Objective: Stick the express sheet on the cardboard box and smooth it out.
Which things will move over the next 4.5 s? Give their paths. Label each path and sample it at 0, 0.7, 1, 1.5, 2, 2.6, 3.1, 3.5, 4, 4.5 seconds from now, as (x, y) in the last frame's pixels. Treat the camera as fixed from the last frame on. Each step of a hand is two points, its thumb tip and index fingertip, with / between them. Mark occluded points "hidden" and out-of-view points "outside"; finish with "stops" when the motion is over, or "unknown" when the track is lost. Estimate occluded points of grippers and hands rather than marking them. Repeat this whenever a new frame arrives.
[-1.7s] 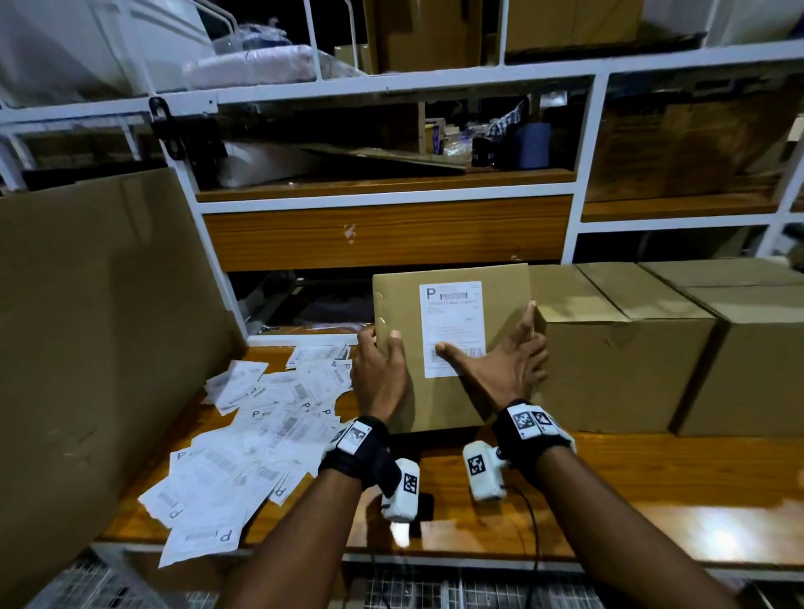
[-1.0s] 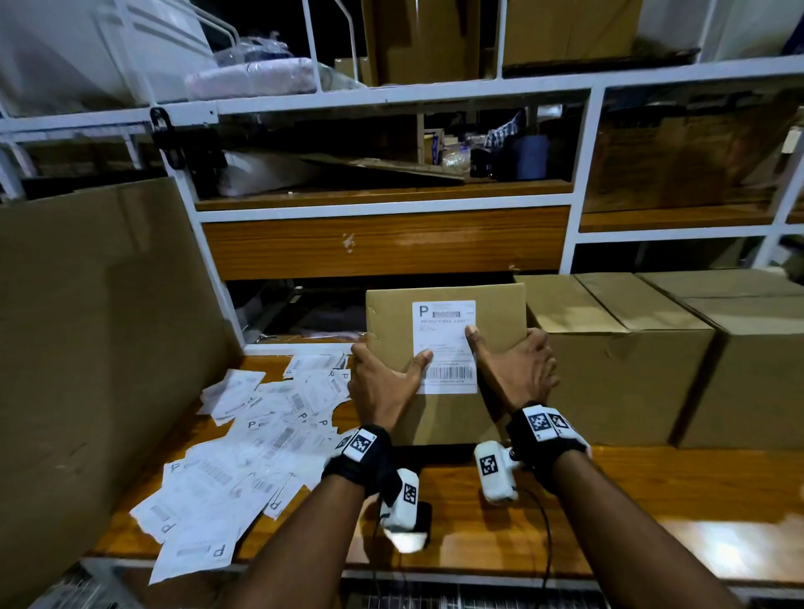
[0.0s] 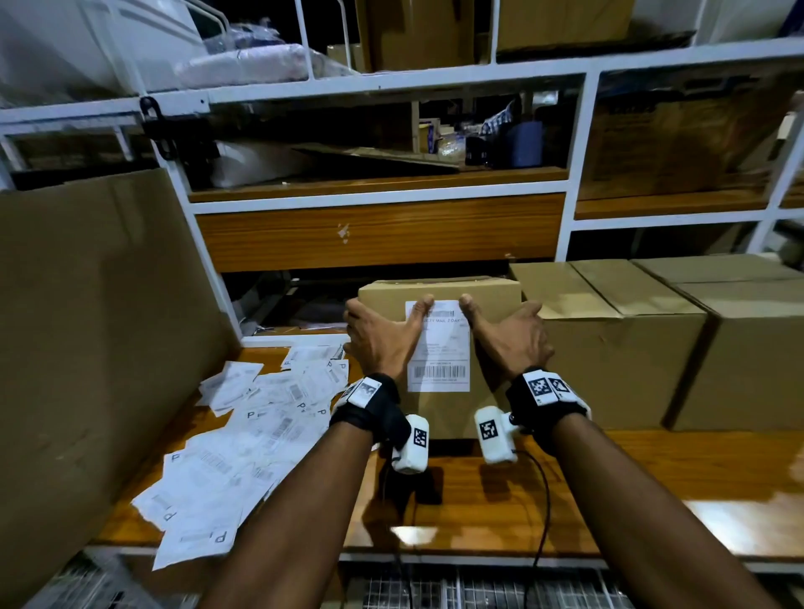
white express sheet: (438, 345) (448, 335) (447, 351) (448, 379) stops
left hand: (431, 297)/(369, 307) (430, 326)/(364, 296) (433, 384)/(364, 314) (420, 416)/(370, 346) (429, 407)/(367, 347) (437, 376)/(405, 326) (404, 347)/(403, 323) (434, 367)/(405, 328) (425, 355)/(404, 328) (423, 404)/(404, 327)
right hand: (466, 296)/(518, 312) (467, 376)/(532, 321) (470, 384)/(522, 335) (474, 407)/(520, 362) (475, 411)/(524, 367) (476, 339)/(500, 305) (476, 348)/(489, 323) stops

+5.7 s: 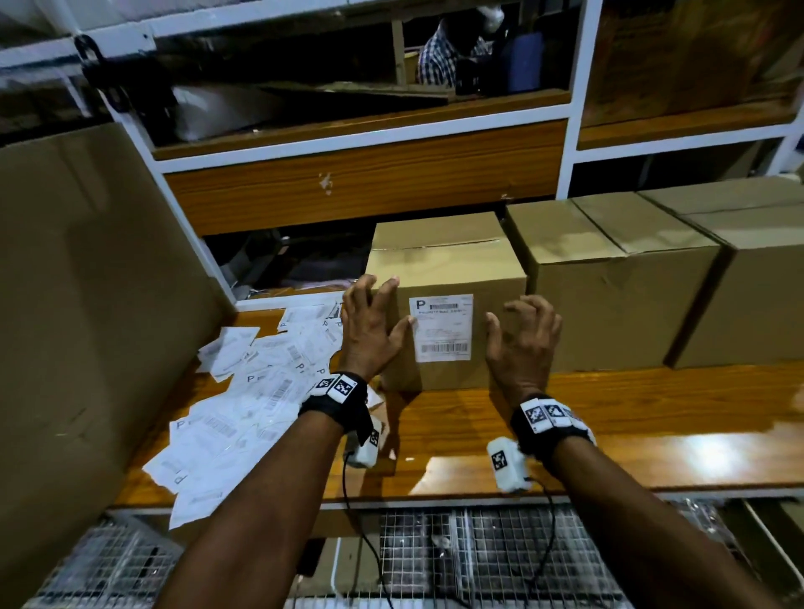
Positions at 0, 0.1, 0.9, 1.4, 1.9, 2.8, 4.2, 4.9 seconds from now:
left hand: (412, 321)/(394, 282) (413, 317)/(395, 284) (403, 311)/(394, 282) (404, 309)/(394, 281) (404, 310)/(394, 281) (404, 311)/(392, 280) (410, 323)/(435, 301) (418, 333)/(438, 302)
right hand: (495, 316)/(510, 307) (494, 336)/(503, 334) (463, 365)/(469, 356) (469, 361)/(471, 356) (460, 364)/(469, 354) (464, 353)/(475, 359) (462, 371)/(481, 363) (462, 373)/(480, 366)

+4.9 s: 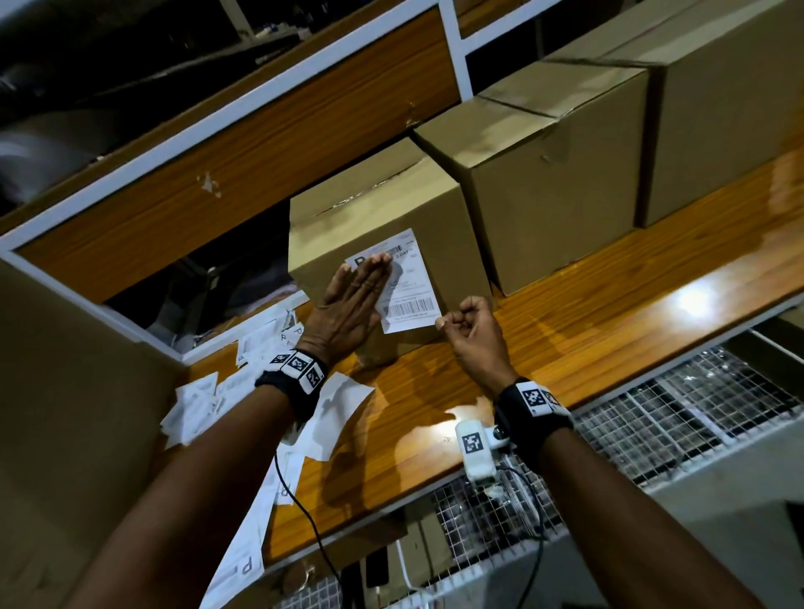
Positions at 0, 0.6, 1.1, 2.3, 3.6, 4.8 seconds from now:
white express sheet: (401, 284) (396, 273) (398, 266) (400, 264) (382, 275) (375, 281)
left hand: (375, 302)/(381, 259) (405, 331)/(396, 274) (414, 354)/(411, 302) (405, 259)/(344, 227) (384, 300)/(326, 237) (301, 271)/(309, 245)
right hand: (441, 323)/(455, 308) (437, 316)/(453, 300) (437, 305)/(455, 291) (460, 314)/(464, 302) (389, 264)/(414, 189) (408, 283)/(358, 267)

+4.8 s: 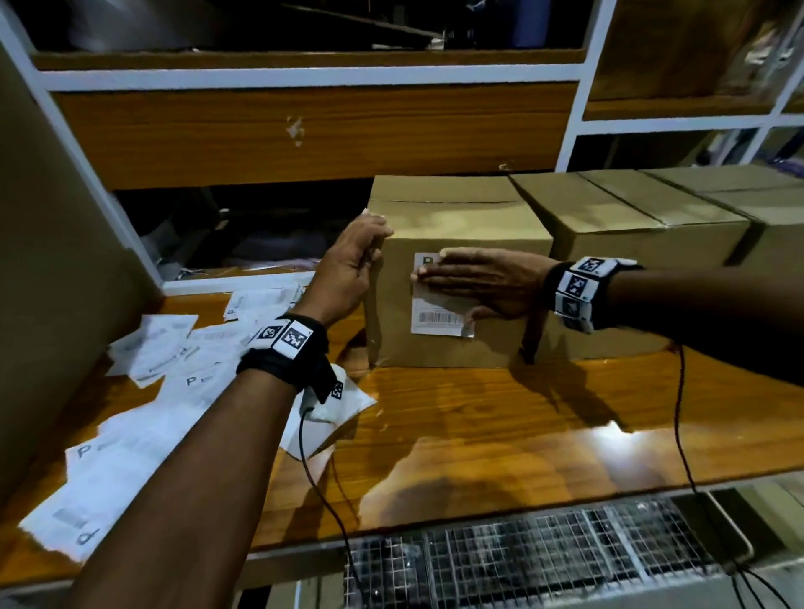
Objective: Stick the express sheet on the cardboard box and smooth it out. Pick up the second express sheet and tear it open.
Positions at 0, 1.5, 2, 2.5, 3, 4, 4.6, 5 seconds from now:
white express sheet: hidden hidden hidden hidden hidden (252, 359) (294, 340) (388, 366)
small bunch of express sheets: hidden hidden hidden hidden hidden hidden (260, 353) (340, 353)
blank glossy backing paper: (324, 414) (324, 414) (324, 414) (328, 412) (348, 427) (342, 429) (349, 430) (349, 430)
left hand: (368, 254)/(390, 233) (389, 268)/(389, 237) (261, 310)/(252, 303) (185, 447)/(157, 438) (261, 424)/(278, 365) (231, 329)/(231, 333) (257, 312)/(254, 311) (348, 332)/(349, 330)
right hand: (465, 312)/(426, 275) (513, 267)/(498, 212) (451, 276)/(451, 252) (315, 443)/(319, 424) (353, 454)/(353, 430) (354, 457)/(354, 431) (307, 325)/(319, 319) (413, 331)/(419, 324)

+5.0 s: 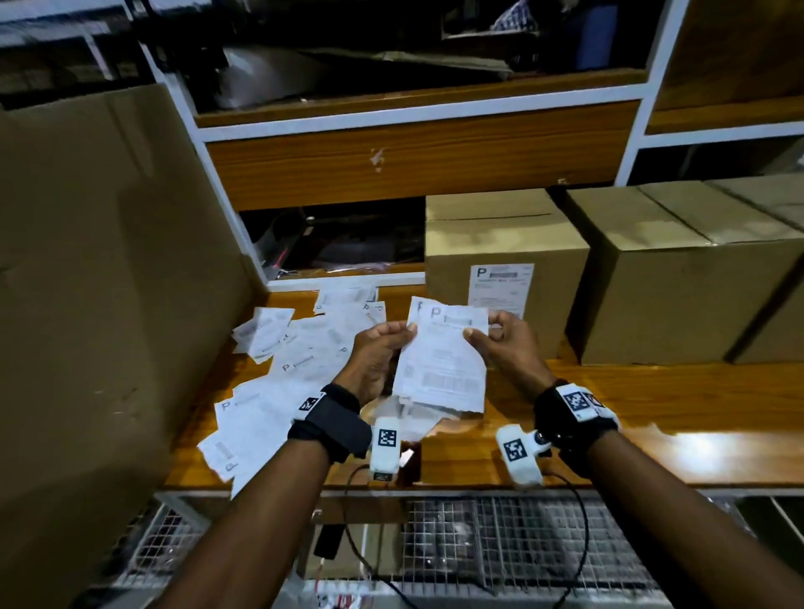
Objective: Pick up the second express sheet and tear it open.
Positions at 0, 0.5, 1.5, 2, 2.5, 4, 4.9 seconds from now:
white express sheet: (447, 358) (634, 403) (690, 385) (672, 375) (667, 383) (669, 389) (669, 358)
small bunch of express sheets: (410, 345) (561, 417) (623, 429) stops
left hand: (416, 329)/(417, 327) (539, 368)/(539, 368) (644, 355)/(647, 358) (649, 338)/(654, 344) (650, 339)/(653, 352) (661, 325)/(662, 343) (614, 333)/(624, 347)
right hand: (469, 331)/(473, 326) (624, 377)/(631, 380) (698, 350)/(689, 351) (667, 341)/(667, 342) (664, 353)/(654, 345) (679, 340)/(668, 345) (698, 341)/(700, 349)

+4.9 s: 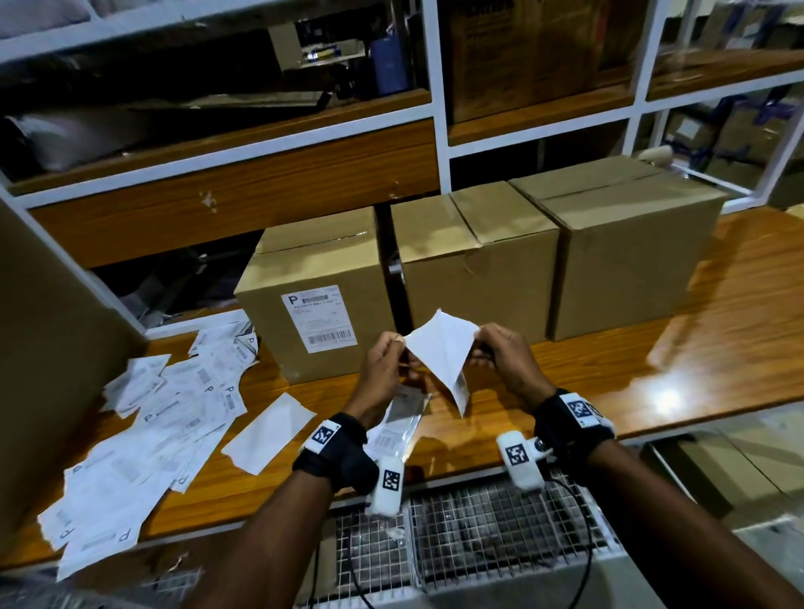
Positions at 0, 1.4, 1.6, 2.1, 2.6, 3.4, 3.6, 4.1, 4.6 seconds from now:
white express sheet: (450, 354) (553, 357) (526, 363) (466, 358) (437, 355) (461, 349) (463, 348) stops
blank glossy backing paper: (427, 348) (419, 412) stops
left hand: (402, 339)/(411, 351) (350, 402)/(338, 405) (419, 354)/(432, 369) (397, 321)/(435, 336) (438, 342)/(430, 323) (419, 306)/(442, 318) (462, 330)/(443, 318) (442, 313)/(442, 327) (463, 332)/(443, 323)
right hand: (475, 334)/(472, 342) (581, 336)/(578, 347) (547, 336)/(547, 346) (477, 343)/(462, 354) (461, 338)/(470, 326) (483, 304)/(487, 303) (483, 304)/(487, 305) (482, 313)/(487, 310) (480, 312)/(487, 307)

